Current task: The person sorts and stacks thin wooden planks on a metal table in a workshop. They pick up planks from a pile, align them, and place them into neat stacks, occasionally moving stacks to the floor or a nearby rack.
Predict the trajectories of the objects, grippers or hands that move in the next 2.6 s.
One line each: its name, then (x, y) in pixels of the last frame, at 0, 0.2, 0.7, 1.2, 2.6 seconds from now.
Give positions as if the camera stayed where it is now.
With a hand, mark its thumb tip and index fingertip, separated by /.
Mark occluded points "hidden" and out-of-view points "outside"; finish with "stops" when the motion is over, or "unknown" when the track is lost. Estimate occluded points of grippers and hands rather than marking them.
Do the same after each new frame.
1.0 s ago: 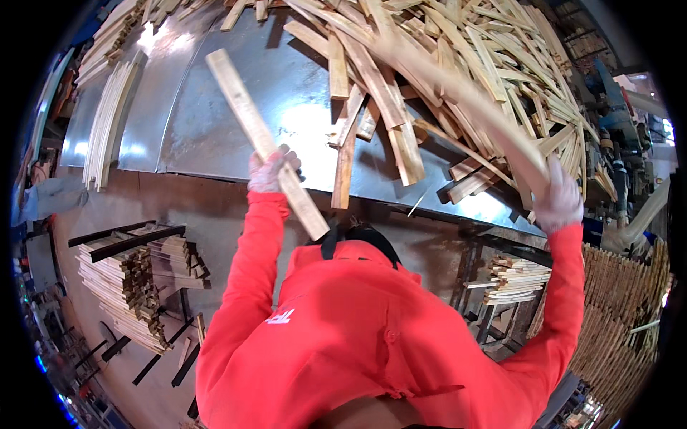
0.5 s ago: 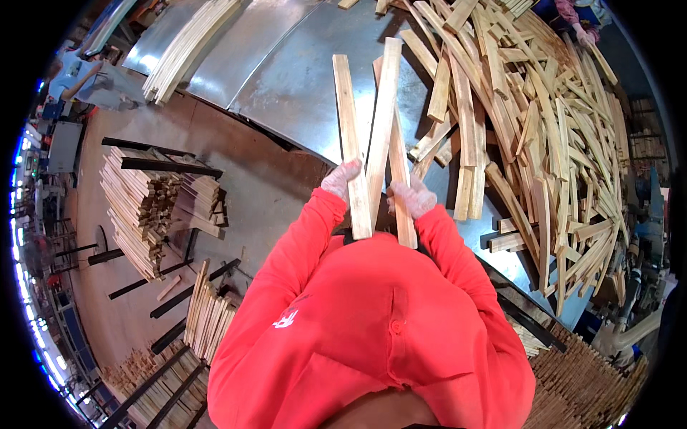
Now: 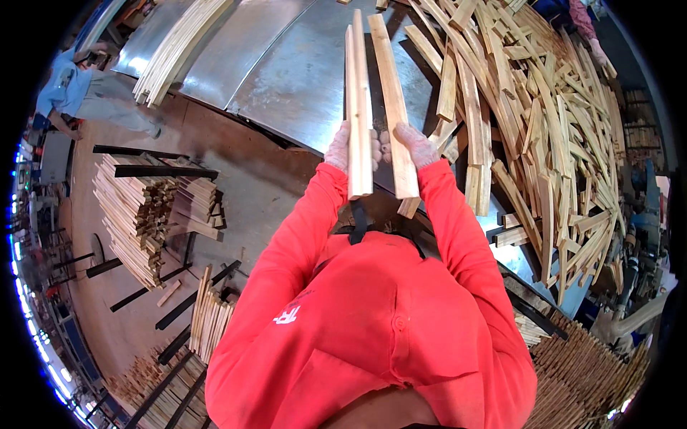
pale wooden plank: (352, 113) (366, 115) (353, 107) (347, 87) (299, 60)
pale wooden plank: (364, 104) (381, 114) (372, 94) (380, 91) (304, 62)
tan wooden plank: (394, 104) (392, 112) (393, 107) (368, 83) (309, 63)
left hand: (345, 122)/(374, 134) (375, 135)/(366, 151) (373, 138)/(373, 139) (373, 163)/(337, 135) (293, 126)/(265, 108)
right hand: (397, 127)/(388, 125) (381, 140)/(383, 130) (394, 131)/(378, 132) (387, 160)/(395, 129) (353, 117)/(350, 119)

